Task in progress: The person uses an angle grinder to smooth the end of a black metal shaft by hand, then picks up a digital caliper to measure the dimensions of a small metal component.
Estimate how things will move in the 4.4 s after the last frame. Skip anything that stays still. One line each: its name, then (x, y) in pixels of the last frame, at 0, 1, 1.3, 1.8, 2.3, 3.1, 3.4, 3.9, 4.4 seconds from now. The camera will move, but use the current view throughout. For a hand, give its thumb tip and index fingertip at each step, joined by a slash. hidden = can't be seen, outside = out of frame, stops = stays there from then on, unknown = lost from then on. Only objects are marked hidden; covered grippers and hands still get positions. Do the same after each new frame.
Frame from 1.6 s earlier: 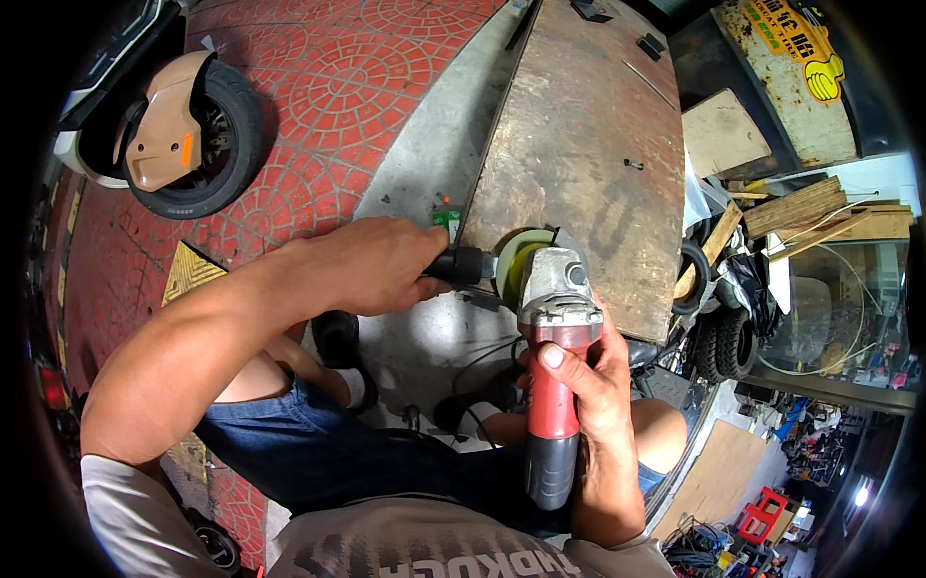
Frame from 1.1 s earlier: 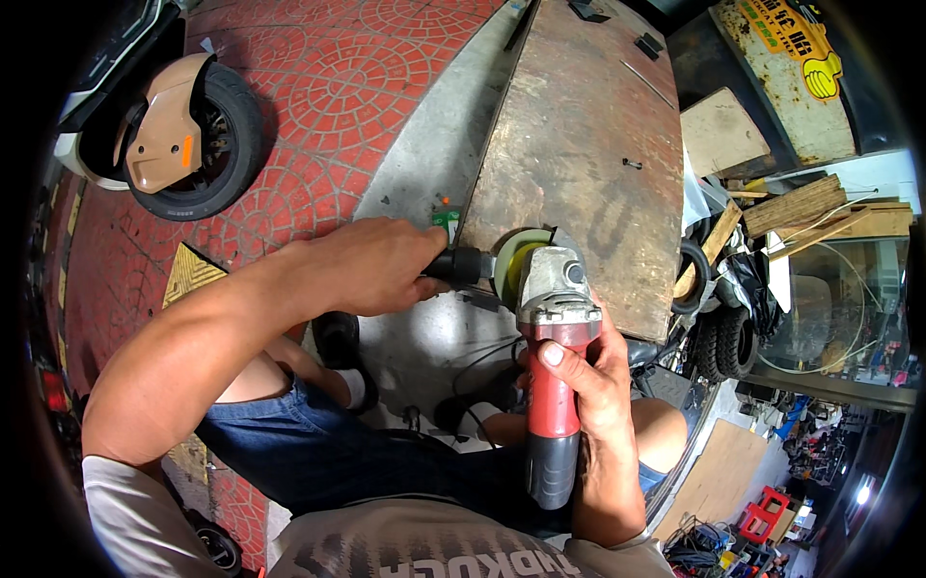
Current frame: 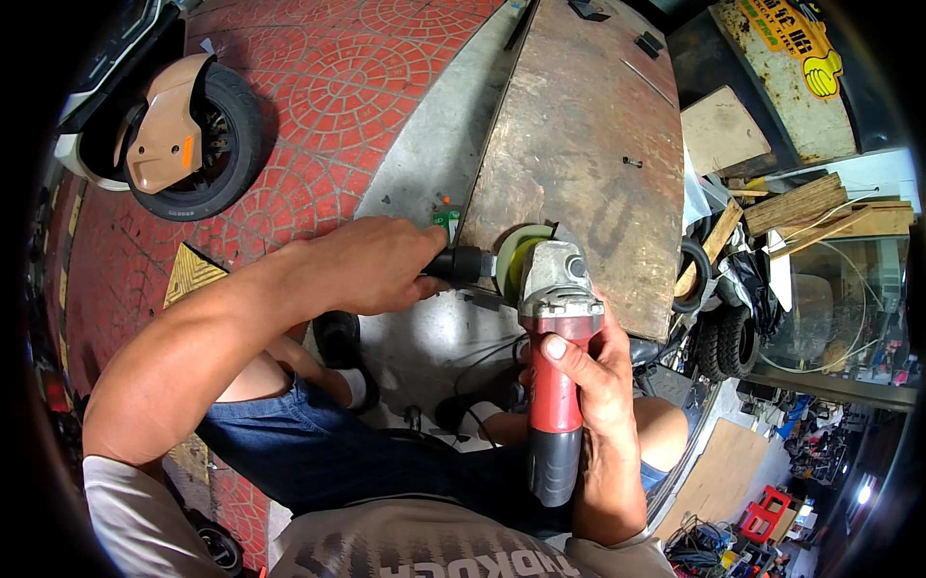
red and gray angle grinder: (560, 328) (592, 323) (566, 329) (561, 328) (557, 330) (558, 329) (558, 327) (579, 320) (561, 333)
right hand: (546, 344)/(558, 284) (589, 329)/(594, 284) (555, 340)/(572, 279) (551, 339)/(566, 277) (544, 342)/(562, 276) (544, 343)/(563, 277) (543, 341)/(561, 276) (568, 331)/(583, 279) (546, 345)/(565, 281)

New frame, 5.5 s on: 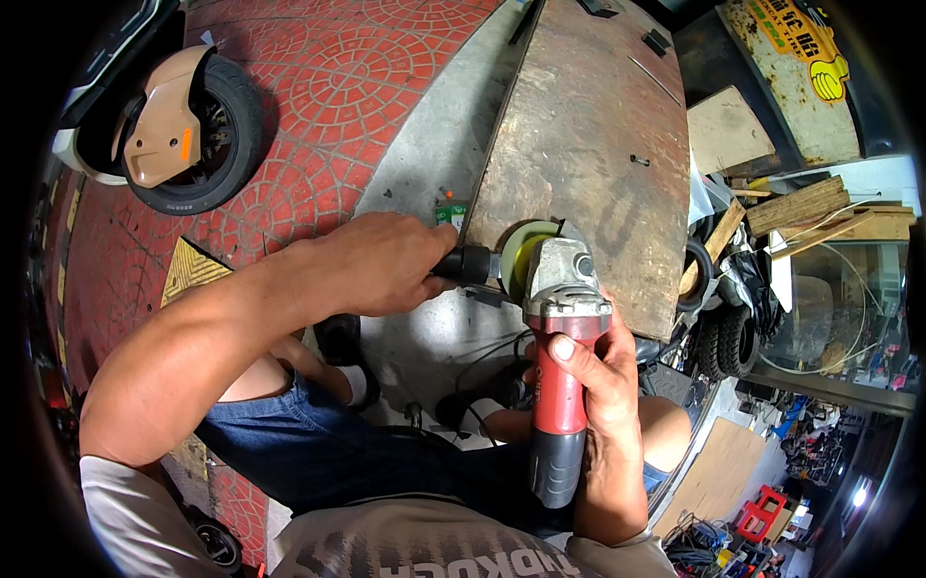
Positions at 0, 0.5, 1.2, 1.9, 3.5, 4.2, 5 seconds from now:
right hand: (554, 340)/(571, 274) (552, 341)/(571, 274) (552, 339)/(573, 274) (547, 346)/(566, 279) (541, 345)/(560, 275) (544, 343)/(565, 274) (535, 349)/(559, 270)

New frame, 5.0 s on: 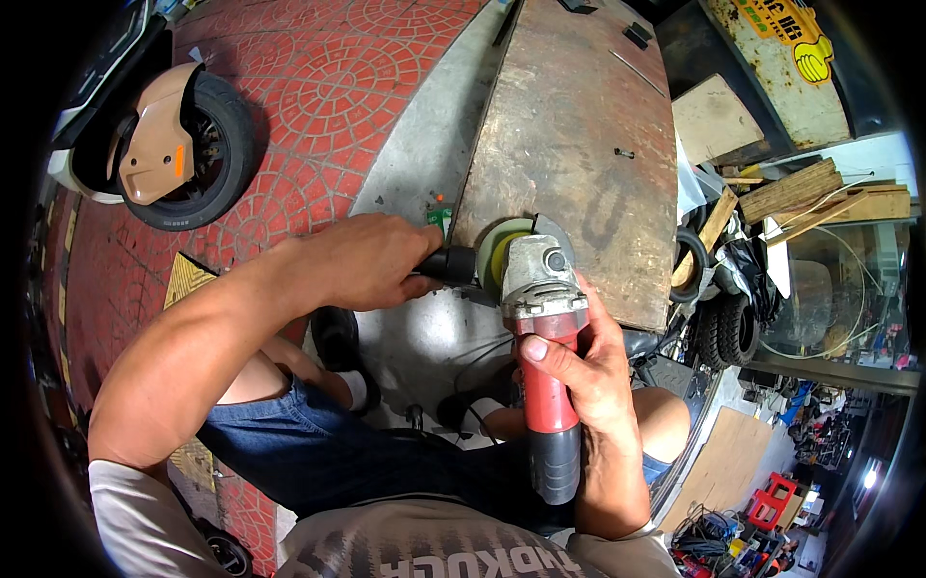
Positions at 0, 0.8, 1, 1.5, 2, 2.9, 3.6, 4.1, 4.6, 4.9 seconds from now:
black metal shaft with silver eyelet end: (447, 264) (436, 262) stops
right hand: (523, 345)/(545, 266) (506, 347)/(540, 259) (508, 345)/(545, 261) (499, 347)/(543, 264) (502, 347)/(546, 263) stops

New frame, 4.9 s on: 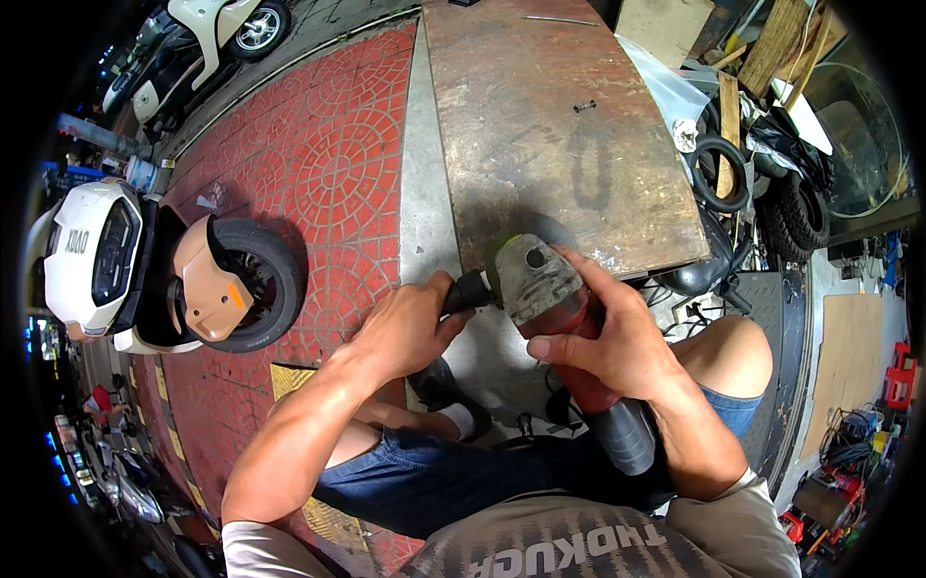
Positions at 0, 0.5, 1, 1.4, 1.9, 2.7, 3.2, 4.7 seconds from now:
red and gray angle grinder: (563, 322) (562, 324) (567, 321) (564, 323) (564, 323) (583, 316) (588, 313) (590, 318)
black metal shaft with silver eyelet end: (462, 293) (462, 293) (463, 293) (464, 294) (465, 293) (486, 291) stops
right hand: (533, 350)/(551, 253) (531, 353)/(550, 255) (536, 348)/(554, 253) (537, 348)/(554, 253) (540, 348)/(549, 257) (565, 337)/(573, 257) stops

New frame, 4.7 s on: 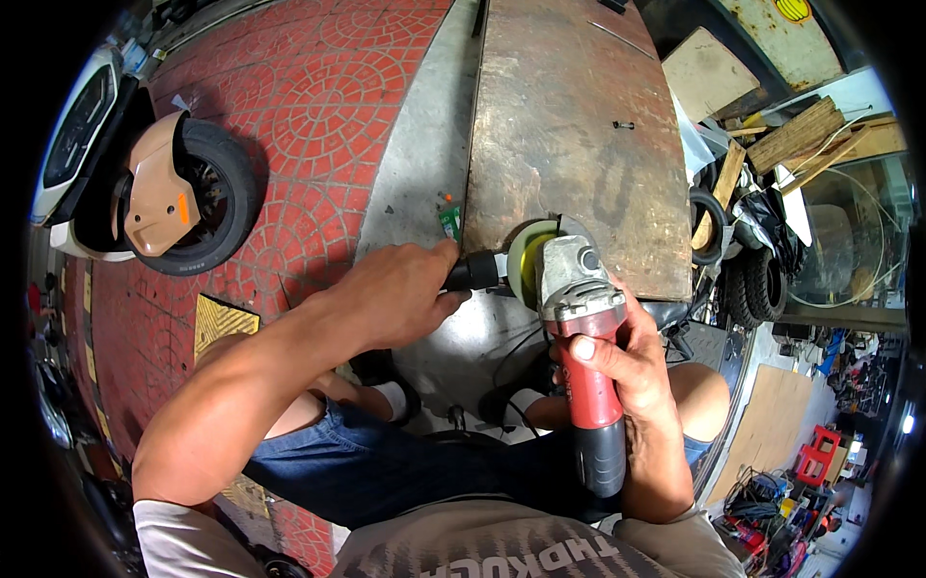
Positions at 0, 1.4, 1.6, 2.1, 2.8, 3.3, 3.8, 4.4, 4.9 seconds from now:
red and gray angle grinder: (587, 329) (594, 320) (610, 317) (590, 329) (590, 332) (581, 336) (578, 339) (595, 319) (583, 330)
right hand: (573, 344)/(582, 266) (584, 333)/(588, 268) (604, 326)/(608, 264) (575, 346)/(582, 271) (575, 350)/(584, 269) (564, 358)/(575, 271) (560, 360)/(570, 272) (583, 336)/(591, 259) (565, 350)/(574, 263)

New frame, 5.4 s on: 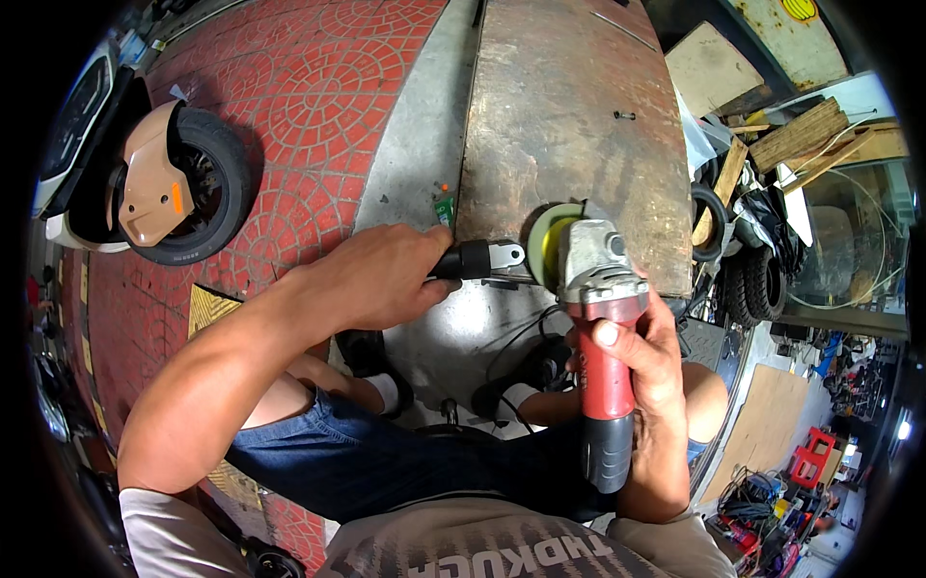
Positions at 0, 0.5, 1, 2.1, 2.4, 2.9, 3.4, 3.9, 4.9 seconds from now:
red and gray angle grinder: (602, 314) (599, 314) (596, 316) (591, 316) (585, 319) (584, 326) (582, 322) (646, 267) (670, 344)
black metal shaft with silver eyelet end: (462, 260) (461, 260) (460, 261) (463, 261) (465, 262) (469, 263) (471, 261) (406, 234) (473, 202)
left hand: (444, 287)/(428, 263) (445, 288)/(429, 262) (444, 289)/(428, 261) (445, 288)/(428, 264) (446, 290)/(429, 264) (448, 292)/(433, 263) (450, 289)/(442, 260) (396, 263)/(400, 237) (467, 218)/(452, 184)
right hand: (593, 329)/(597, 260) (589, 333)/(594, 261) (581, 337)/(588, 258) (570, 335)/(589, 250) (561, 340)/(582, 248) (559, 344)/(583, 252) (553, 343)/(580, 245) (646, 279)/(659, 220) (682, 318)/(683, 269)

